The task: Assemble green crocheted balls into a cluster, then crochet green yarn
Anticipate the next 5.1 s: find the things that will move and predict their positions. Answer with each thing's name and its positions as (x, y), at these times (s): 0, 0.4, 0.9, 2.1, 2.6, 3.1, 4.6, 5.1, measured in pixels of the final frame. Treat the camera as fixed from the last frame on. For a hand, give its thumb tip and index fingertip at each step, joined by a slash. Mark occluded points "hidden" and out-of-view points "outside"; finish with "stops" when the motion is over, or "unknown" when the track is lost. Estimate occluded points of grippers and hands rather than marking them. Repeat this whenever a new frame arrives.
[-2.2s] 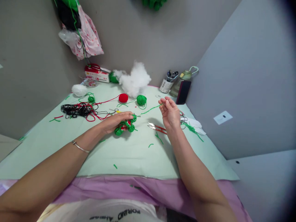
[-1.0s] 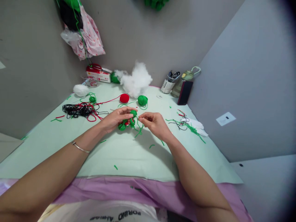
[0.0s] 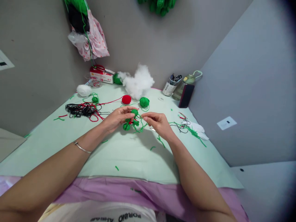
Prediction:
green yarn strand: (140, 127) (141, 129) (141, 129) (143, 128) hidden hidden (147, 125) (146, 126)
left hand: (136, 115)/(138, 111) (137, 117)/(138, 113) (138, 119)/(140, 114) (140, 119)/(140, 116) (140, 120)/(140, 117) (141, 120)/(141, 115) stops

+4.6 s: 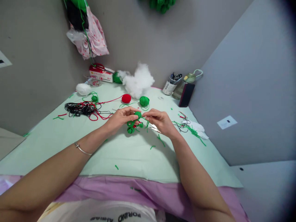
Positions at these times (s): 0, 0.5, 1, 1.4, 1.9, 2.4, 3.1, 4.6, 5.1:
green crocheted ball cluster: (134, 123) (134, 123) (133, 126) (134, 127) (133, 125) (134, 122) (133, 122) (133, 124) (135, 137)
metal yarn needle: (142, 116) (141, 115) (149, 110) (156, 105) (165, 99) (142, 115) (140, 118) (139, 116) (150, 110)
green yarn strand: (147, 125) (146, 125) (144, 125) (143, 125) (155, 113) hidden hidden hidden (148, 121)
left hand: (140, 117)/(140, 113) (141, 117)/(141, 113) (141, 121)/(140, 117) (142, 125)/(142, 123) (140, 120)/(141, 115) (137, 113)/(140, 111) (139, 117)/(138, 112) (140, 120)/(140, 117) (146, 131)/(144, 132)
right hand: (145, 118)/(142, 117) (140, 116)/(143, 116) (141, 118)/(139, 119) (148, 111)/(148, 113) (169, 102)/(168, 101) (146, 117)/(144, 119) (142, 119)/(141, 121) (143, 116)/(140, 115) (153, 105)/(153, 108)

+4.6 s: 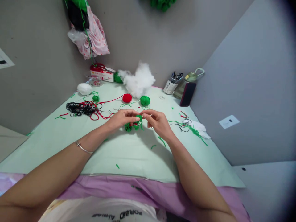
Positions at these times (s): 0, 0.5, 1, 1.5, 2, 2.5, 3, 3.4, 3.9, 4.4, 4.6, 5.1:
green crocheted ball cluster: (134, 124) (136, 136) (133, 134) (132, 129) (132, 128) (133, 129) stops
red thread snips: (162, 131) (162, 131) (162, 131) (162, 131) (156, 120) (147, 120) (145, 123) (156, 122) (164, 122) stops
metal yarn needle: (140, 115) (151, 110) hidden hidden hidden hidden hidden hidden hidden hidden hidden hidden
green yarn strand: hidden (149, 121) (152, 123) (145, 125) (143, 121) (142, 120) (142, 119) (141, 118) (138, 116) (138, 116) (137, 116) (119, 102)
left hand: (141, 119)/(140, 117) (146, 130)/(145, 131) (144, 126)/(141, 129) (136, 117)/(141, 118) (138, 118)/(142, 113) (141, 124)/(145, 112) (143, 128)/(147, 115) (141, 127)/(145, 115) (135, 109)/(137, 110) (135, 111)/(137, 111) (135, 110)/(136, 111) (111, 92)/(111, 91)
right hand: (144, 116)/(140, 115) (154, 105)/(154, 108) (163, 105)/(168, 109) (161, 119)/(163, 118) (155, 119)/(154, 123) (145, 119)/(149, 127) (144, 122)/(148, 128) (154, 116)/(153, 118) (149, 120)/(147, 122) (145, 119)/(144, 120) (144, 120)/(143, 121) (154, 117)/(152, 117)

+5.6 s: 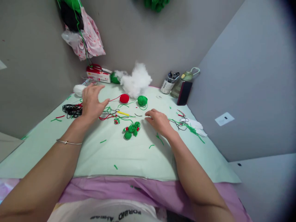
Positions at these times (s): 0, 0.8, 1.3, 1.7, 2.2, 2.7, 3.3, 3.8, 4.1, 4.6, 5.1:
green crocheted ball cluster: (132, 130) (131, 122) (133, 119) (132, 119) (140, 119) (142, 114) (145, 117) (147, 116) (137, 129) (134, 134) (134, 134)
small green and red crocheted piece: (117, 121) (117, 121) (117, 121) (117, 121) (117, 121) (117, 121) (117, 121) (117, 121) (117, 121) (117, 120) (131, 114)
left hand: (111, 100)/(108, 89) (133, 113)/(131, 111) (131, 110)/(132, 108) (134, 116)/(136, 110) (140, 125)/(143, 118) (140, 123)/(142, 118) (139, 127)/(143, 122) (121, 101)/(120, 100) (121, 109)/(119, 110) (118, 122)/(120, 121) (132, 114)/(132, 113)
right hand: (148, 119)/(144, 117) (140, 121)/(137, 120) (141, 122)/(138, 119) (139, 115)/(134, 114) (143, 111)/(143, 113) (153, 103)/(153, 106) (156, 102)/(156, 106) (153, 104)/(154, 108) (141, 116)/(143, 119) (135, 125)/(136, 125) (135, 120)/(133, 109)

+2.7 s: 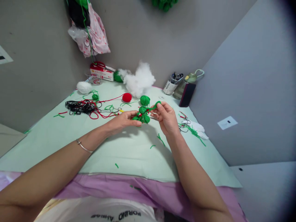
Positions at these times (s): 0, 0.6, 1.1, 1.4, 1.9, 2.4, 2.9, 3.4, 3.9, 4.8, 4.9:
green crocheted ball cluster: (145, 114) (148, 117) (150, 116) (140, 129) (136, 133) stops
small green and red crocheted piece: (119, 120) (119, 120) (119, 120) (119, 120) (119, 118) (134, 113) (129, 108) (131, 122) (134, 124) hidden hidden
left hand: (143, 123)/(145, 118) (141, 126)/(145, 122) (124, 99)/(123, 98) (124, 108)/(122, 109) (120, 121)/(121, 119) (135, 113)/(135, 113) (132, 107)/(130, 106) (138, 115)/(135, 113) (140, 113)/(139, 121) (140, 115)/(144, 118) (140, 116)/(144, 117)
right hand: (157, 104)/(156, 106) (160, 103)/(159, 106) (157, 104)/(157, 108) (144, 116)/(146, 119) (137, 124)/(138, 125) (137, 120)/(136, 109) (143, 114)/(142, 117) (141, 116)/(139, 117) (139, 117)/(136, 121) (155, 113)/(153, 113) (151, 111)/(150, 111)

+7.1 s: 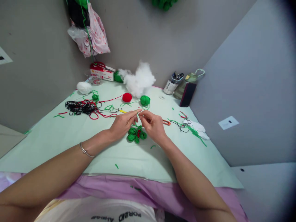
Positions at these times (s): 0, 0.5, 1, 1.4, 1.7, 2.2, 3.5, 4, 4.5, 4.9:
green crocheted ball cluster: (137, 134) (137, 134) (137, 134) (137, 134) (137, 134) (137, 134) (137, 134) (137, 134) (138, 128) (134, 119)
small green and red crocheted piece: hidden hidden hidden hidden hidden (133, 121) (140, 126) (148, 127) (146, 122) (141, 131)
metal yarn needle: (139, 114) (139, 115) (139, 116) (138, 117) (140, 117) (138, 114) (147, 109) (155, 106) hidden hidden
left hand: (136, 116)/(142, 112) (137, 117)/(142, 111) (136, 119)/(141, 113) (136, 121)/(140, 117) (136, 121)/(140, 118) (136, 115)/(135, 115) (143, 123)/(143, 116) (141, 123)/(140, 121) (142, 120)/(139, 123) (139, 113)/(140, 116)
right hand: (141, 117)/(139, 120) (142, 117)/(139, 119) (142, 118)/(139, 119) (141, 119)/(139, 120) (142, 119)/(139, 120) (140, 118)/(138, 119) (149, 109)/(149, 111) (157, 105)/(157, 106) (154, 105)/(155, 107) (143, 115)/(145, 114)

